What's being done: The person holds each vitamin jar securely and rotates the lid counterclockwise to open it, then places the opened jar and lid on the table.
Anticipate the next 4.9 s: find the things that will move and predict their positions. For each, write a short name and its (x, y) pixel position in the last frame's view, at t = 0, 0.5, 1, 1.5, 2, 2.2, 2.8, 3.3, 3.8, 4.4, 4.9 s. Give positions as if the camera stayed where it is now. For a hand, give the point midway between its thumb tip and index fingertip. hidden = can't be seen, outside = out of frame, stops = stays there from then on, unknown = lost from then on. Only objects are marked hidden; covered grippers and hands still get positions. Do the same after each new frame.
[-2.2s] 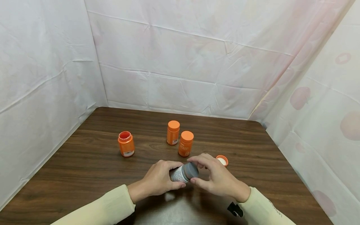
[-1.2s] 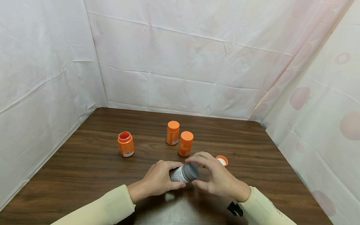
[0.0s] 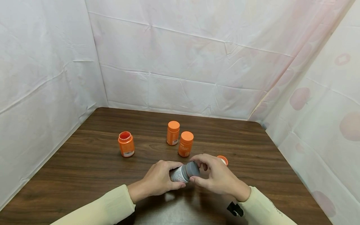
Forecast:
gray vitamin jar: (178, 175) (179, 175) (179, 174) (180, 174) (181, 174) (180, 174) (180, 173) (179, 171) (177, 169) (176, 167) (173, 165)
gray lid with orange inner rim: (192, 170) (193, 169) (195, 169) (198, 169) (200, 169) (201, 169) (202, 170) (205, 169) (209, 168) (217, 164) (222, 161)
left hand: (185, 180) (185, 180) (185, 180) (185, 180) (185, 180) (184, 179) (184, 178) (183, 175) (181, 172) (179, 171) (176, 168)
right hand: (189, 173) (190, 173) (192, 173) (196, 172) (199, 172) (200, 173) (201, 174) (206, 173) (211, 172) (218, 168) (223, 164)

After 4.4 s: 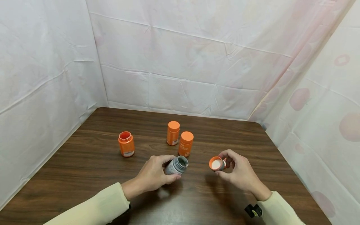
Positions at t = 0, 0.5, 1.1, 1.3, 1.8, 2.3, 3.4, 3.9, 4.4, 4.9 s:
gray vitamin jar: (175, 167) (173, 165) (168, 161) (166, 160) (161, 160) (158, 160) (142, 157) (135, 156) (127, 156) (123, 156)
gray lid with orange inner rim: (217, 164) (222, 161) (228, 158) (229, 158) (233, 157) (234, 160) (236, 163) stops
left hand: (179, 171) (176, 168) (170, 164) (168, 163) (163, 162) (159, 162) (143, 158) (134, 156) (126, 155) (121, 155)
right hand: (218, 168) (223, 164) (229, 162) (231, 161) (234, 160) (235, 162) (238, 168) (235, 161) (232, 157) (230, 157)

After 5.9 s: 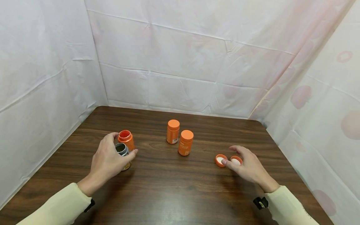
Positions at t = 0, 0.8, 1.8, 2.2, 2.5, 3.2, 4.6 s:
left hand: (125, 144) (145, 138) (162, 137) (164, 137) (165, 136) (167, 134) (171, 129)
right hand: (227, 155) (220, 156) (216, 160) (213, 163) (211, 166) (207, 169) (207, 171)

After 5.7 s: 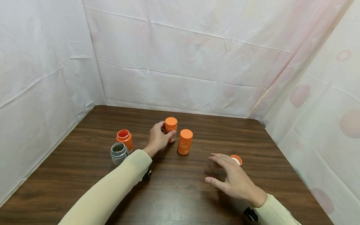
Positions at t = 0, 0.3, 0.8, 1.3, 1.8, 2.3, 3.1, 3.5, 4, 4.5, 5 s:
orange vitamin jar: (170, 132) (168, 129) (166, 130) (166, 133) (166, 138) (166, 143) (171, 151) (173, 154) (176, 160) (180, 165) (182, 168)
orange jar lid: (171, 122) (168, 120) (167, 121) (167, 125) (169, 130) (170, 136) (176, 144) (179, 148) (185, 154) (189, 160) (192, 164)
left hand: (170, 127) (168, 125) (166, 126) (166, 130) (168, 136) (168, 142) (174, 151) (176, 155) (180, 160) (184, 165) (188, 169)
right hand: (207, 170) (207, 170) (206, 170) (206, 170) (205, 170) (204, 170) (201, 169) (200, 168) (198, 167) (197, 166) (195, 166)

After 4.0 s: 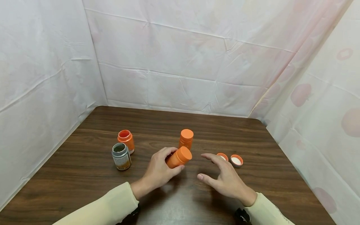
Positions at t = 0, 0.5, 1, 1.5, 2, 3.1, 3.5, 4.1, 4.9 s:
orange vitamin jar: (177, 159) (180, 164) (183, 167) stops
orange jar lid: (185, 154) (190, 159) (193, 164) (194, 167) stops
left hand: (181, 160) (185, 165) (189, 169) (189, 172) stops
right hand: (199, 167) (198, 166) (196, 166) (193, 167) (192, 169) (192, 169) (192, 169) stops

